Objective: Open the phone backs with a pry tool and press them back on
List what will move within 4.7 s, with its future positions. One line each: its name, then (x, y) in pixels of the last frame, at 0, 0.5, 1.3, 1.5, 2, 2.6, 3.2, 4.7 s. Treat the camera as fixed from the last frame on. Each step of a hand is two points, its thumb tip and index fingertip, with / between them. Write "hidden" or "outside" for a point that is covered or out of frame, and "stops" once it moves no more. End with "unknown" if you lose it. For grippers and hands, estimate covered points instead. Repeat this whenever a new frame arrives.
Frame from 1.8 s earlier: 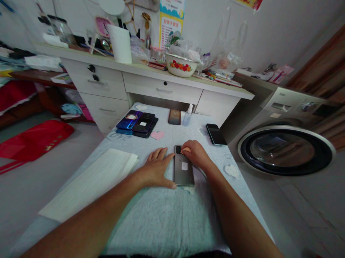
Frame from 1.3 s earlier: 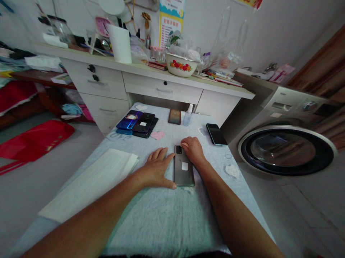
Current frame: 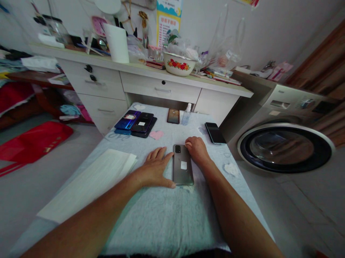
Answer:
small orange cloth: (188, 144) (182, 143) (177, 143) (176, 145) (175, 149) (178, 156) (187, 149) (183, 157)
right hand: (187, 144)/(185, 145) (180, 142)/(178, 144) (175, 143)/(173, 144) (173, 143)/(172, 145) (172, 150)/(170, 151) (175, 155)/(174, 158) (184, 149)/(181, 150) (179, 157)/(177, 158)

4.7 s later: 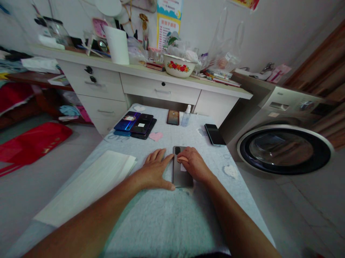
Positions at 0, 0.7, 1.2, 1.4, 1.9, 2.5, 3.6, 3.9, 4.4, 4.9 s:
small orange cloth: (182, 159) (179, 160) (178, 157) (178, 162) (181, 176) (183, 160) (189, 173) (189, 172) (185, 159) (185, 151)
right hand: (179, 159)/(177, 160) (175, 160)/(172, 162) (174, 156)/(172, 157) (175, 162)/(173, 164) (176, 181)/(176, 184) (178, 160)/(177, 161) (186, 179)/(184, 182) (186, 177)/(184, 181) (181, 160)/(180, 161) (182, 150)/(180, 151)

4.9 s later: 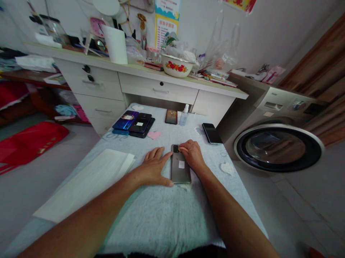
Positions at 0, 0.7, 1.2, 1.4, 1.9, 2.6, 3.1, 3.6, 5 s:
small orange cloth: (183, 149) (182, 147) (187, 148) (188, 155) (189, 168) (189, 152) (190, 152) (191, 164) (180, 179)
right hand: (180, 148)/(178, 149) (180, 146)/(179, 147) (185, 149)/(183, 150) (186, 155)/(183, 157) (187, 173)/(184, 175) (186, 152)/(184, 152) (187, 152)/(185, 153) (189, 167)/(186, 168) (178, 180)/(177, 184)

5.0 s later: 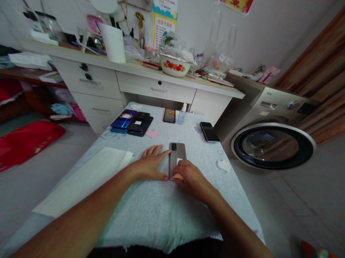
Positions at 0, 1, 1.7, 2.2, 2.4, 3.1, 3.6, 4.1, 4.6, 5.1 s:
small orange cloth: (177, 176) (173, 159) (181, 172) (183, 164) (184, 161) (192, 155) (191, 160) (193, 162) (194, 161) (189, 161)
left hand: (167, 181)/(170, 151) (163, 167)/(170, 151) (163, 168)/(170, 151) (163, 167)/(170, 151) (163, 167)/(170, 151) (163, 167)/(170, 151) (170, 165)/(172, 156) (175, 187)/(173, 157) (175, 184)/(172, 157) (170, 176)/(172, 162)
right hand: (176, 177)/(175, 180) (170, 159)/(169, 159) (178, 176)/(175, 178) (179, 165)/(177, 165) (180, 161)/(178, 161) (189, 154)/(188, 154) (191, 155)/(189, 158) (191, 155)/(191, 158) (192, 153)/(192, 155) (189, 153)/(187, 154)

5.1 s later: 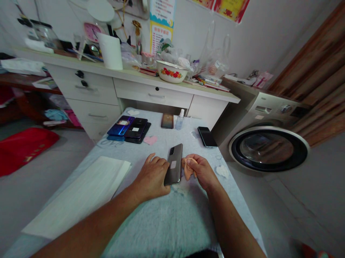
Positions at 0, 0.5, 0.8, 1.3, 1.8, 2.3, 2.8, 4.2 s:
silver smartphone with white sticker: (174, 164) (176, 161) (178, 161) (179, 162) (181, 161) (180, 159) stops
small orange cloth: (188, 168) (186, 163) (186, 160) (186, 161) (184, 163) (178, 165) (177, 157) (181, 155)
left hand: (168, 184)/(171, 170) (168, 180)/(171, 173) (168, 179)/(172, 175) (165, 177)/(172, 175) (169, 176)/(169, 173) (167, 171)/(165, 172) (166, 167)/(164, 169) (166, 168)/(166, 169)
right hand: (187, 161)/(186, 162) (185, 160)/(183, 159) (185, 160)/(181, 158) (185, 160)/(180, 156) (183, 162)/(178, 158) (179, 164)/(172, 162) (176, 158)/(172, 158) (181, 158)/(177, 154)

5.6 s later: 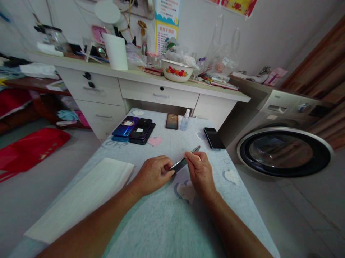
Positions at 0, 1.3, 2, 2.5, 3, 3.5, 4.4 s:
small orange cloth: (191, 157) (185, 160) (192, 153) (183, 163) (189, 159) (200, 151) (184, 167)
right hand: (189, 160)/(183, 155) (186, 163)/(179, 159) (194, 155)/(188, 152) (182, 168)/(173, 166) (188, 163)/(180, 160) (199, 152)/(194, 149) (179, 173)/(172, 169)

